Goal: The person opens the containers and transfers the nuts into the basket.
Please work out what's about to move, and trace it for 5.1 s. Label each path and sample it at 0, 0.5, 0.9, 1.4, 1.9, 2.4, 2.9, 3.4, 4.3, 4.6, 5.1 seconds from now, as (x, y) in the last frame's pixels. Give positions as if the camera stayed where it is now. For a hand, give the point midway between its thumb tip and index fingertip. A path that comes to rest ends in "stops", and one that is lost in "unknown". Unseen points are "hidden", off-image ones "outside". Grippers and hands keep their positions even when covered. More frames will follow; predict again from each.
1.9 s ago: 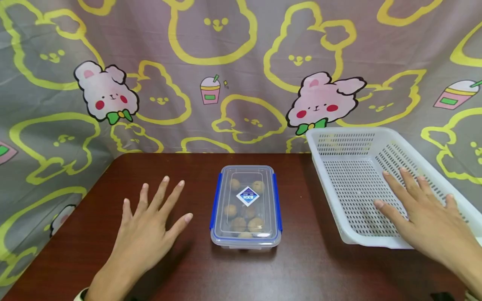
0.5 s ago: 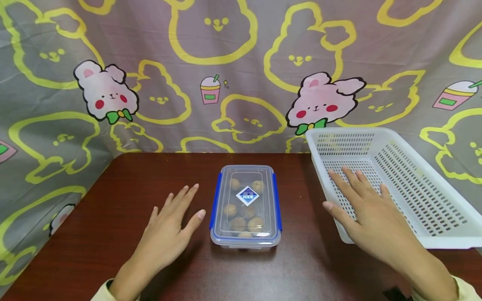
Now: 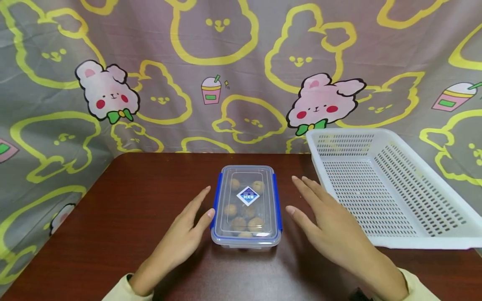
right hand: (289, 192) (278, 189) (272, 193) stops

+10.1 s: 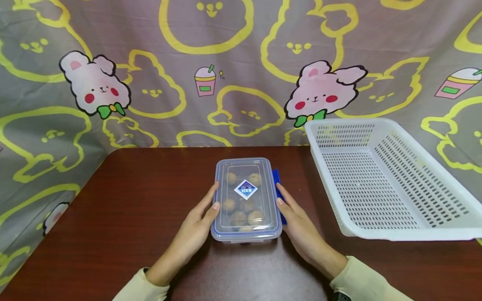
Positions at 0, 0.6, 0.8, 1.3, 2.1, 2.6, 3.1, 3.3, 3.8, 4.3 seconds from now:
right hand: (276, 190) (277, 192) (277, 192) (278, 192) (276, 190) (275, 188) (275, 186) (277, 185) (273, 183) (273, 181)

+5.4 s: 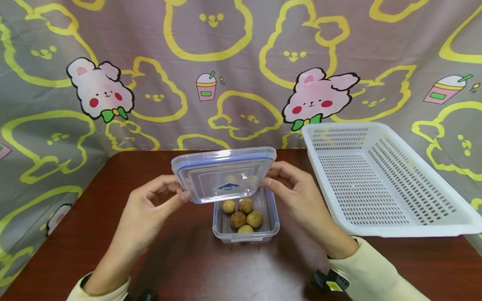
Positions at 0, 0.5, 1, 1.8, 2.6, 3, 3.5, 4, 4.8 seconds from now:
clear plastic lid with blue seal: (226, 176) (216, 187) (205, 194) (185, 205) (159, 206) (154, 212) (153, 217) stops
left hand: (189, 189) (179, 190) (170, 196) (149, 202) (130, 200) (125, 205) (123, 208) (125, 206) (134, 200)
right hand: (261, 176) (253, 182) (241, 183) (222, 195) (185, 203) (176, 205) (172, 210) stops

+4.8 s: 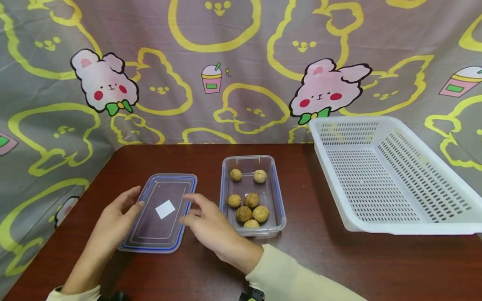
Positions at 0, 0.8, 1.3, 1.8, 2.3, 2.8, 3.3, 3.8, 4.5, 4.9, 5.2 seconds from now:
brown walnut: (252, 201) (252, 201) (252, 201) (252, 201) (252, 201) (252, 201) (247, 197) (247, 196) (250, 190) (265, 180) (284, 166)
left hand: (140, 194) (203, 201) (221, 205) (228, 207) stops
right hand: (179, 208) (228, 194) (245, 187) (243, 187) (242, 192) (241, 194) (243, 196) (243, 196) (246, 191) (262, 179) (279, 166)

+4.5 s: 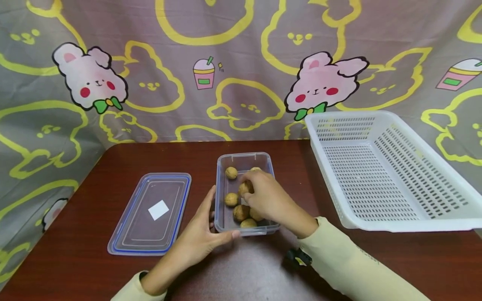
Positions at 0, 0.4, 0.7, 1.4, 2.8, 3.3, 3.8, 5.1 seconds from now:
brown walnut: (245, 190) (260, 179) (279, 165) (333, 133) (333, 163) stops
right hand: (241, 190) (258, 178) (275, 164) (333, 130) (330, 163) (328, 165) (327, 163) (308, 135)

